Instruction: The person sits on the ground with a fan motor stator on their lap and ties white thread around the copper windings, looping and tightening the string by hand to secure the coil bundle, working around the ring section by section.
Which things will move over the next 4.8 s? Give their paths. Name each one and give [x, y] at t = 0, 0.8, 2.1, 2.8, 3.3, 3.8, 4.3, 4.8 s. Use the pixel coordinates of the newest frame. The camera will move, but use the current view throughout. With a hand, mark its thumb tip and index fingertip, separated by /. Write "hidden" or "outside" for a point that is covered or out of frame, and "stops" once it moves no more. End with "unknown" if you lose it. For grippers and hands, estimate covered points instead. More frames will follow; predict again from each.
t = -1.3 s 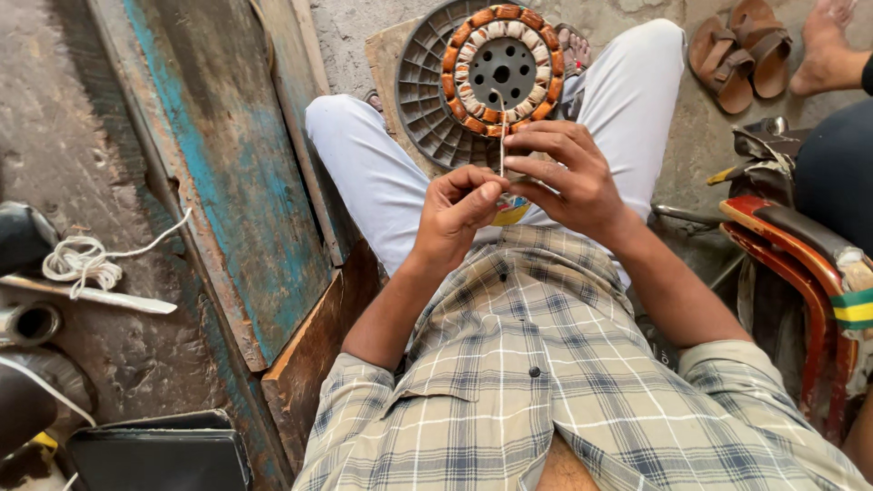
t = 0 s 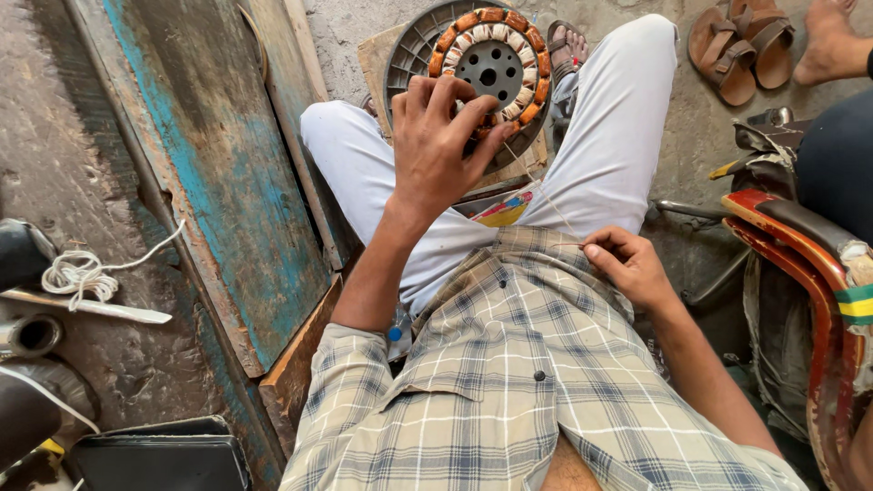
left hand: [505, 125]/[494, 103] [483, 131]/[503, 116] [494, 147]/[487, 127] [496, 149]/[494, 114] [497, 151]/[496, 116] [496, 150]/[501, 121] [496, 148]/[501, 128] [499, 141]/[485, 117]
right hand: [590, 251]/[585, 247] [577, 232]/[572, 228] [567, 241]/[561, 239] [584, 241]/[581, 238] [569, 256]/[562, 249] [566, 252]/[562, 247] [571, 274]/[566, 271] [587, 281]/[582, 275]

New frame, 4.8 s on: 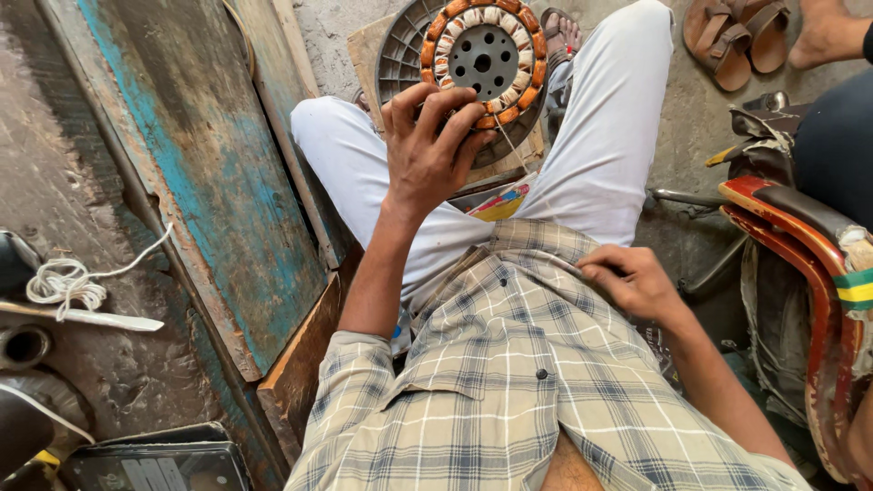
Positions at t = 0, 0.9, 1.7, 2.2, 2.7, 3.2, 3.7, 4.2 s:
white binding thread: [529, 175] [476, 137] [508, 135] [511, 134] [495, 102] [516, 91] [518, 98] [512, 85]
left hand: [494, 132]/[479, 108] [494, 175]/[490, 158] [484, 160]/[482, 153] [498, 176]/[497, 165] [485, 153]/[477, 143] [492, 143]/[482, 118] [492, 144]/[484, 120] [493, 140]/[483, 112]
right hand: [586, 272]/[581, 265] [520, 162]/[520, 145] [532, 74]/[549, 73] [531, 52]/[535, 51] [506, 41]/[501, 34] [523, 19]/[524, 16] [539, 21]/[540, 19] [514, 23]/[512, 16]

